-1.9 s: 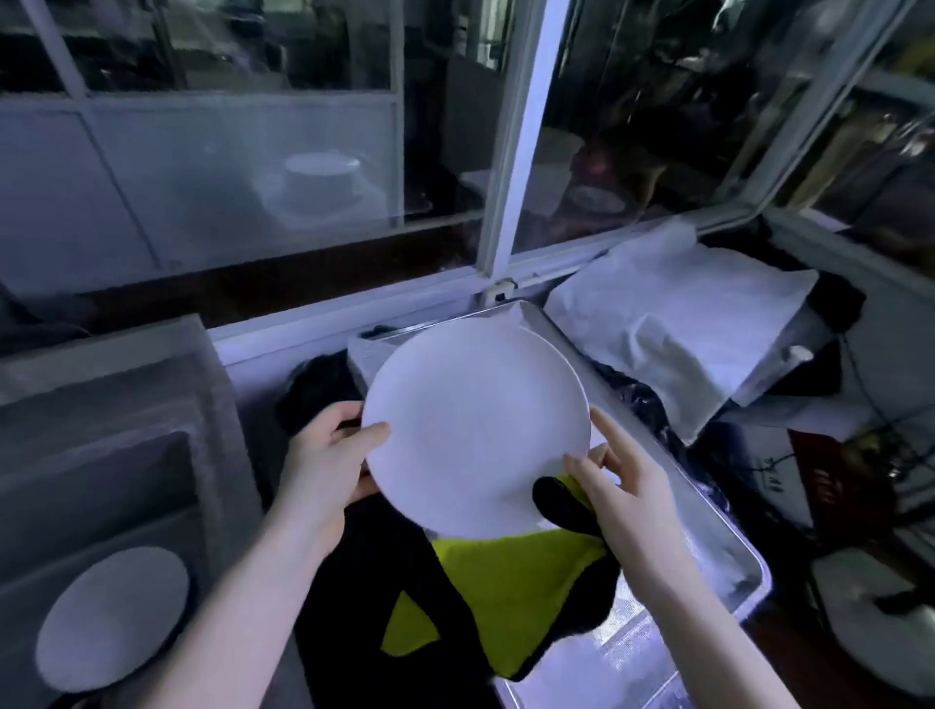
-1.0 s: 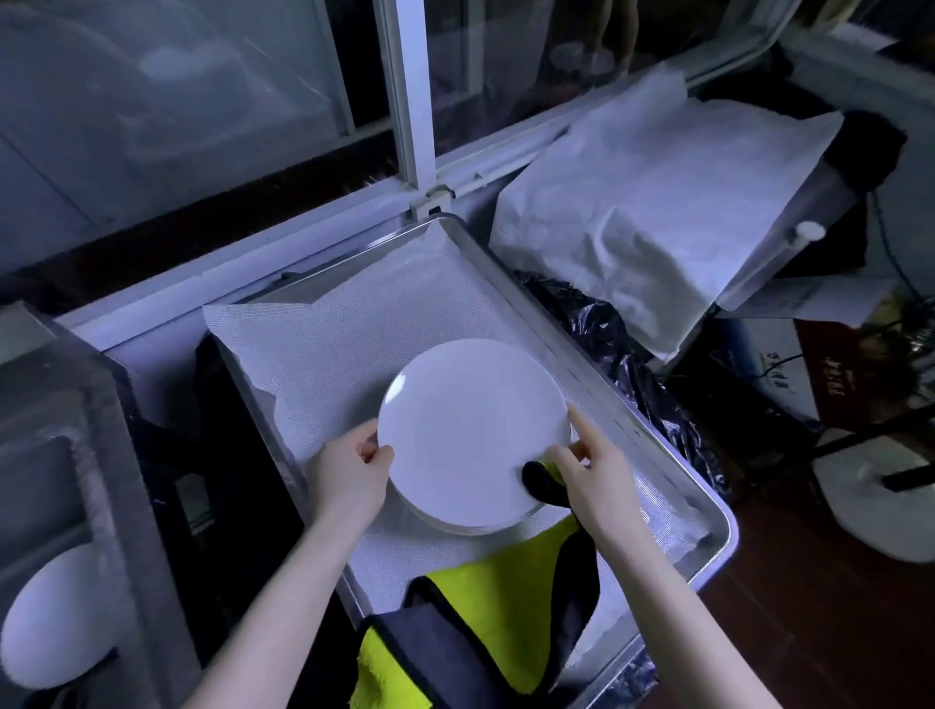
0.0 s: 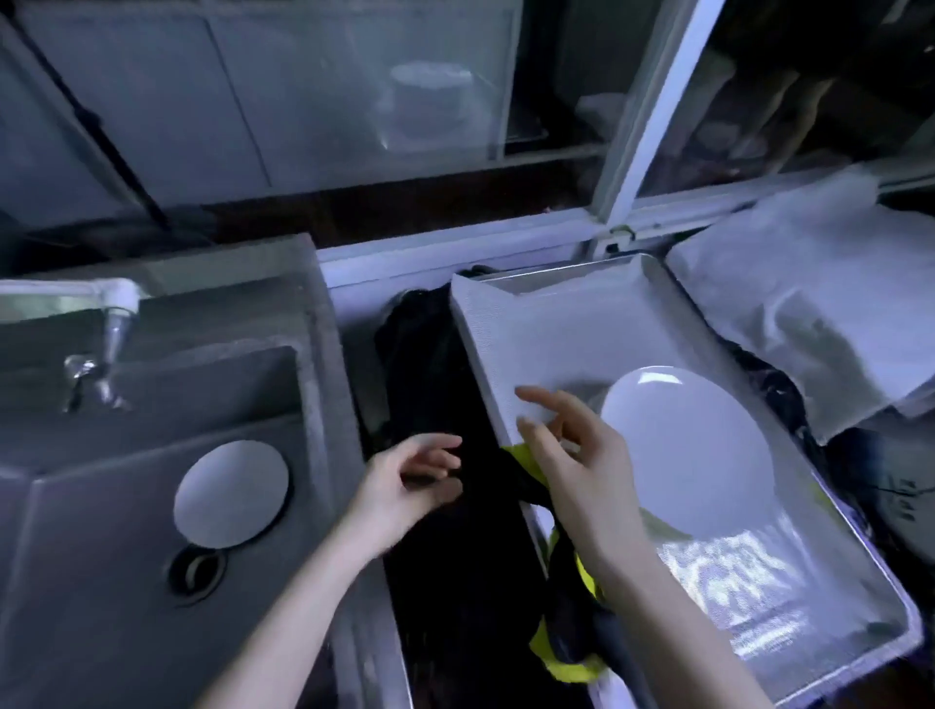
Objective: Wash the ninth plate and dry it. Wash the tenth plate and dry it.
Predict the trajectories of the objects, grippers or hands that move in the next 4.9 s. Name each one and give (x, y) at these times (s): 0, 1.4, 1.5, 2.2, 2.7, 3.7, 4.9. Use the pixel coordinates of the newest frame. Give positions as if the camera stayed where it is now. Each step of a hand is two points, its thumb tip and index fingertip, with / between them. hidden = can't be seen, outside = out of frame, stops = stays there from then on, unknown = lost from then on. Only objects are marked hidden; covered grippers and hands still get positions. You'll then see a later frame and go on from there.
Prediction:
white round plate: (231, 493) (211, 486) (220, 489) (187, 496) (104, 525) outside outside
yellow and gray cloth: (567, 592) (253, 519) (264, 518) (240, 508) (192, 514) (88, 579) outside
left hand: (460, 487)/(461, 445) (166, 513)/(164, 500) (173, 515)/(170, 498) (141, 508)/(137, 488) (19, 545)/(41, 523) outside outside
right hand: (522, 419)/(510, 395) (246, 482)/(257, 479) (255, 481)/(266, 480) (242, 484)/(243, 490) (200, 476)/(192, 485) (40, 437)/(86, 452) outside

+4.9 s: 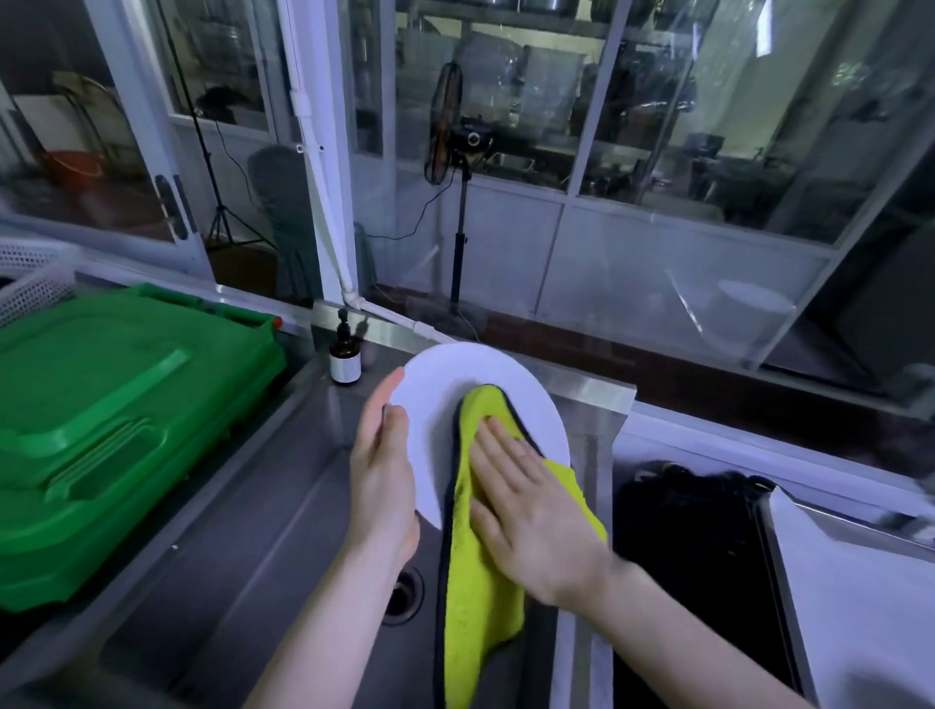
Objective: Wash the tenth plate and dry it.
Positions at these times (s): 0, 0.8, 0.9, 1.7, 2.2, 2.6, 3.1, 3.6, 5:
white round plate: (470, 436) (467, 432) (440, 422) (472, 425) (503, 456) (502, 435) (510, 445) (508, 455) (488, 521)
yellow and gray cloth: (489, 548) (478, 482) (495, 457) (535, 476) (579, 441) (541, 541) (580, 474) (602, 470) (582, 521)
left hand: (393, 406)/(403, 368) (385, 398)/(398, 359) (364, 393)/(372, 352) (390, 393)/(395, 355) (435, 385)/(460, 351) (422, 393)/(439, 359) (462, 392)/(460, 353) (469, 415)/(473, 373) (471, 424)/(469, 366)
right hand: (471, 493)/(475, 443) (451, 410)/(461, 361) (477, 404)/(498, 355) (552, 418)/(557, 428) (539, 375)/(560, 376) (578, 425)/(573, 426) (580, 410)/(586, 428) (561, 385)/(563, 392) (547, 445)/(557, 459)

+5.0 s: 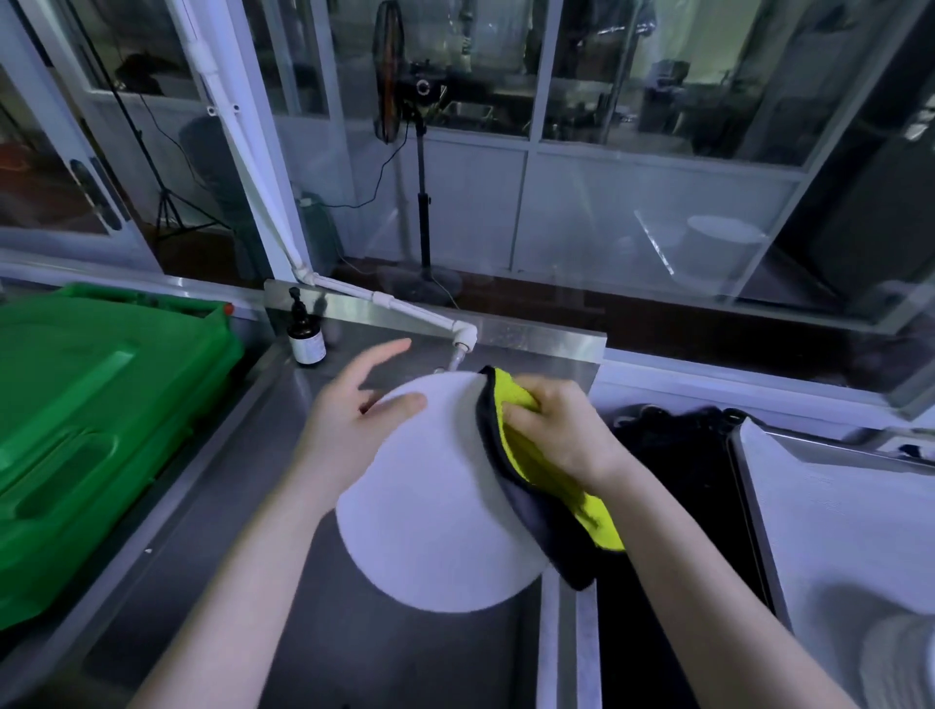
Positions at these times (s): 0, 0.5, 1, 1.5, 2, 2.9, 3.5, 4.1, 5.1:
white round plate: (446, 491) (492, 474) (491, 416) (475, 435) (444, 478) (456, 420) (453, 416) (448, 431) (394, 432)
yellow and gray cloth: (544, 479) (593, 500) (580, 485) (553, 497) (547, 493) (530, 470) (514, 472) (520, 473) (431, 464)
left hand: (419, 394)/(409, 334) (442, 423)/(441, 342) (424, 393)/(405, 319) (400, 398)/(385, 337) (403, 400)/(391, 358) (381, 383)/(376, 338) (372, 387)/(369, 350) (360, 407)/(377, 417) (380, 369)/(386, 383)
right hand: (503, 407)/(513, 420) (558, 377)/(568, 390) (579, 381)/(575, 388) (563, 424)/(557, 436) (515, 390)/(528, 413) (534, 394)/(532, 410) (525, 396)/(522, 414) (529, 396)/(520, 419) (457, 471)/(435, 444)

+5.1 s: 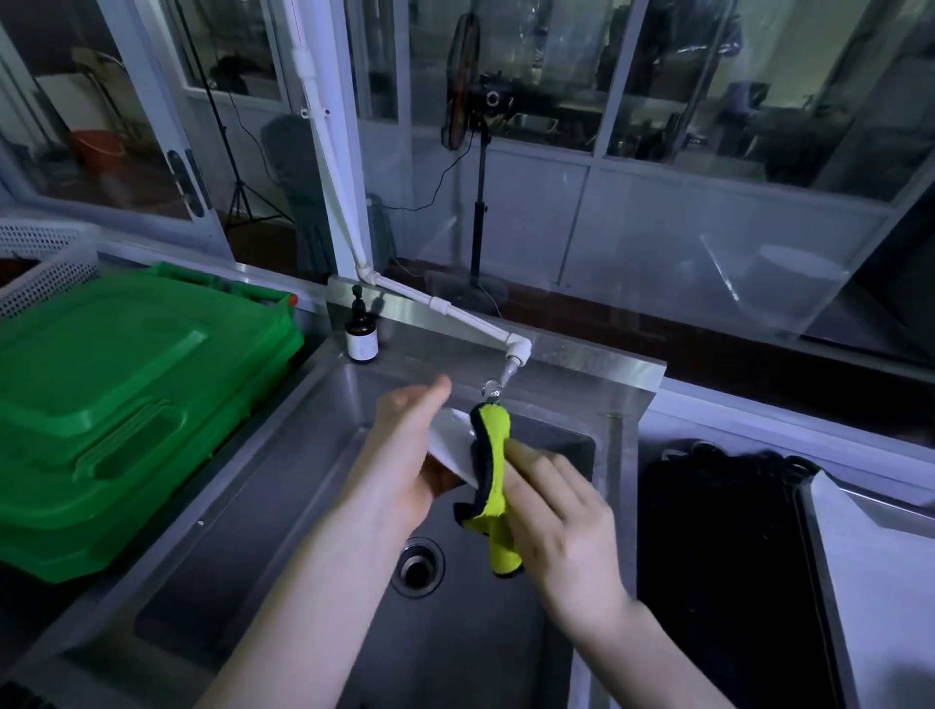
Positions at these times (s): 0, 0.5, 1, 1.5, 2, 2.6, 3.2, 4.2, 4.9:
white round plate: (456, 444) (494, 405) (481, 409) (450, 405) (445, 415) (453, 377) (461, 383) (424, 415) (416, 431)
yellow and gray cloth: (491, 482) (467, 495) (466, 461) (488, 494) (476, 471) (438, 488) (437, 523) (478, 462) (473, 514)
left hand: (448, 380)/(450, 393) (449, 408)/(437, 387) (424, 401)/(415, 382) (425, 404)/(416, 356) (432, 398)/(427, 351) (399, 361)/(380, 329) (387, 343)/(419, 345) (347, 364)/(373, 348) (363, 388)/(389, 381)
right hand: (516, 493)/(498, 462) (475, 463)/(469, 407) (465, 425)/(463, 378) (514, 387)/(514, 343) (473, 385)/(459, 341) (444, 506)/(427, 427) (431, 500)/(411, 433) (430, 497)/(394, 461) (419, 487)/(395, 432)

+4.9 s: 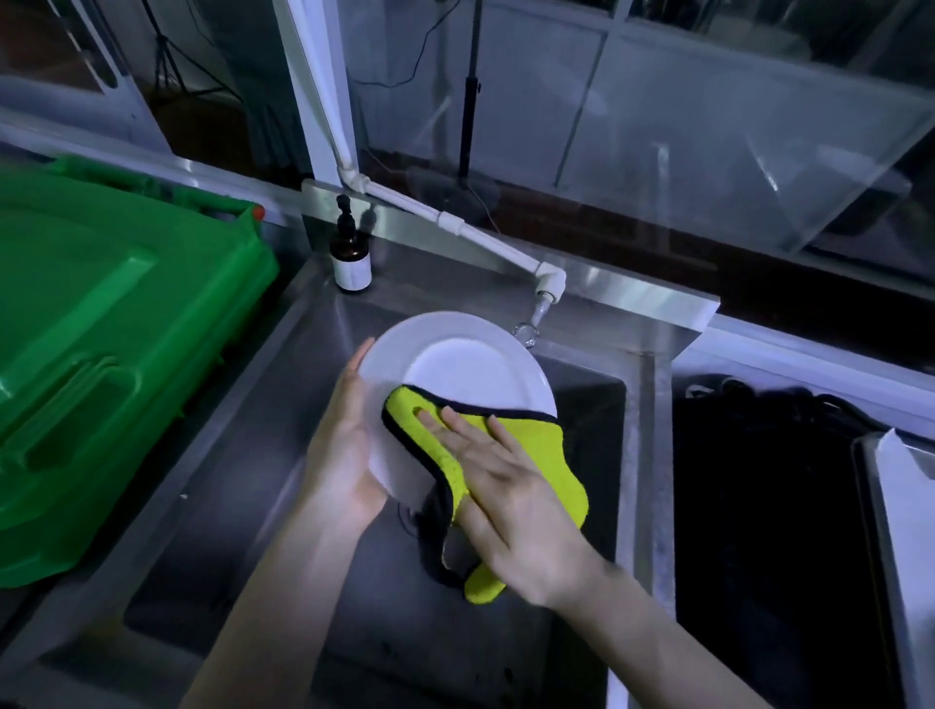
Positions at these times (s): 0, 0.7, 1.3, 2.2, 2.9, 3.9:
white round plate: (456, 412) (455, 442) (607, 496) outside outside hidden
yellow and gray cloth: (497, 468) (486, 521) stops
left hand: (379, 354)/(418, 349) (404, 414)/(419, 394) (512, 480)/(518, 460) outside outside outside
right hand: (471, 495)/(432, 418) (517, 490)/(504, 460) (692, 538)/(684, 549) outside outside outside

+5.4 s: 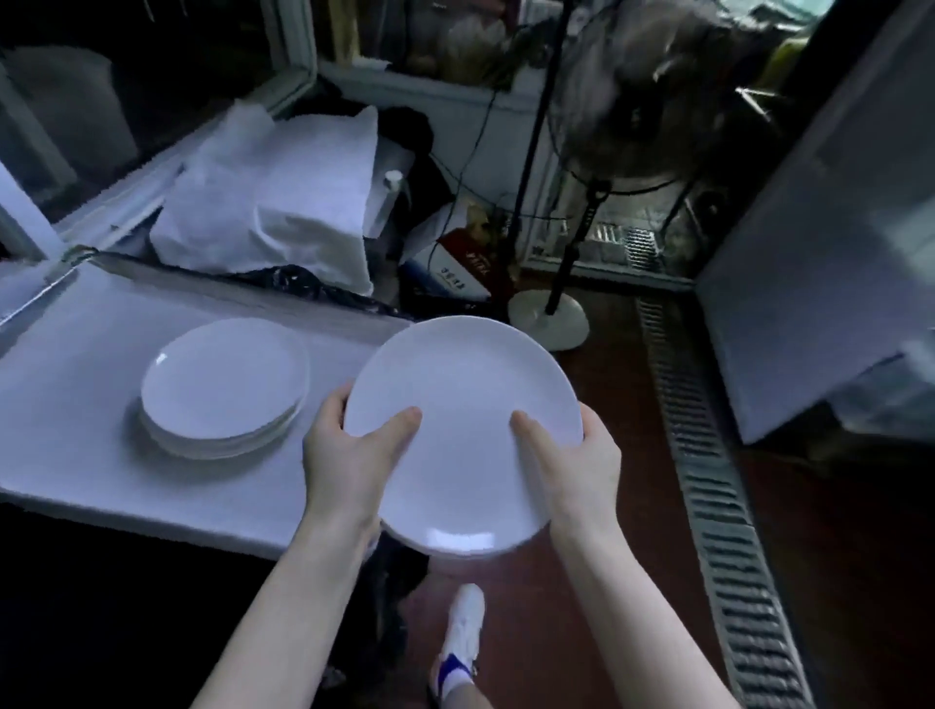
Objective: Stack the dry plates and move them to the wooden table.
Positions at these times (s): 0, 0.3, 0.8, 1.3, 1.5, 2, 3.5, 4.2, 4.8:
stack of white plates: (463, 436) (787, 574) outside outside hidden outside outside outside hidden
left hand: (414, 411)/(386, 383) (757, 529)/(718, 465) outside outside outside outside outside outside unknown
right hand: (520, 414)/(538, 403) (882, 593)/(914, 592) outside unknown

